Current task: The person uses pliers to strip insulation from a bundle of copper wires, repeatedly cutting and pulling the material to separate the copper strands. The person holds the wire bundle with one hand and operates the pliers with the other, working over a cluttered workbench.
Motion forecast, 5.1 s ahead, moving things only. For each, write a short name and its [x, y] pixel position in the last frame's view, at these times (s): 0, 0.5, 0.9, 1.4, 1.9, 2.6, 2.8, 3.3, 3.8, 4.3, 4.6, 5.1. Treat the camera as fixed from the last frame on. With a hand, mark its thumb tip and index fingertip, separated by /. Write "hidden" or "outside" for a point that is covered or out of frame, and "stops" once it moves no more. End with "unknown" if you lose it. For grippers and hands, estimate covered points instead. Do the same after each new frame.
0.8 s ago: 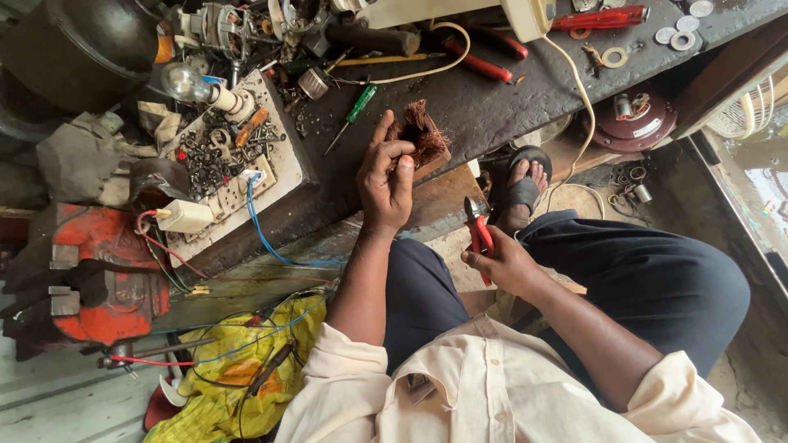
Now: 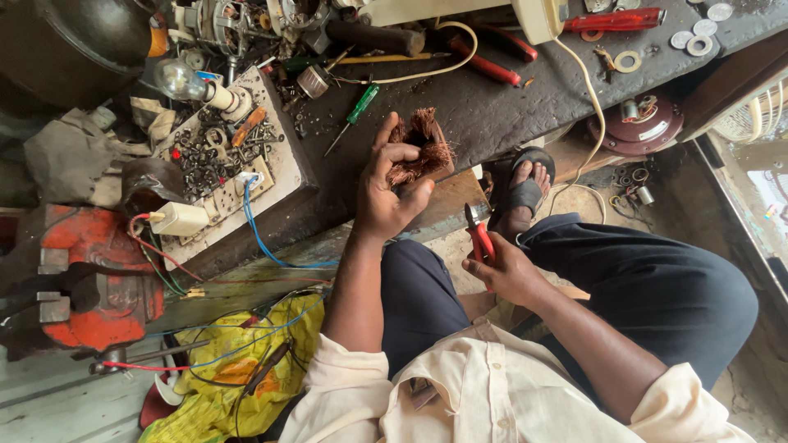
red-handled cutting pliers: [479, 236] [473, 239] [463, 244] [469, 232] [472, 220] [466, 202] [466, 195] [464, 197] [464, 195] [465, 208] [464, 196] [461, 194]
motor stator with copper wire bundle: [420, 148] [425, 148] [433, 139] [438, 138] stops
left hand: [425, 183]/[413, 160] [425, 182]/[411, 159] [434, 176]/[422, 152] [442, 175]/[426, 152] [430, 177]/[426, 155] [424, 170]/[427, 154] [427, 169]/[428, 153] [432, 177]/[426, 155] [438, 178]/[423, 154] [433, 177]/[423, 157] [430, 175]/[425, 155] [426, 172]/[426, 157]
right hand: [463, 263]/[477, 251] [459, 266]/[468, 244] [457, 275]/[458, 252] [469, 257]/[459, 244] [472, 250]/[469, 231] [470, 224]/[471, 231] [472, 219]/[480, 224] [465, 225]/[462, 213] [458, 210]/[452, 206] [460, 232]/[466, 225] [458, 219]/[466, 213] [460, 217]/[476, 210]

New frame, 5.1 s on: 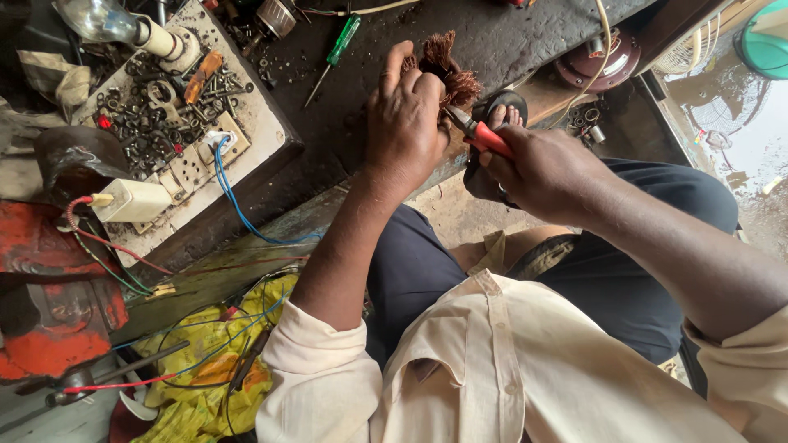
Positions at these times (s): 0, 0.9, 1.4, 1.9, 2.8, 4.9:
red-handled cutting pliers: [480, 134] [481, 142] [476, 133] [464, 130] [464, 137] [458, 138]
right hand: [483, 160]/[496, 151] [485, 166]/[501, 165] [482, 156]/[505, 159] [473, 158]/[498, 167] [463, 163]/[485, 157] [451, 164]/[459, 140]

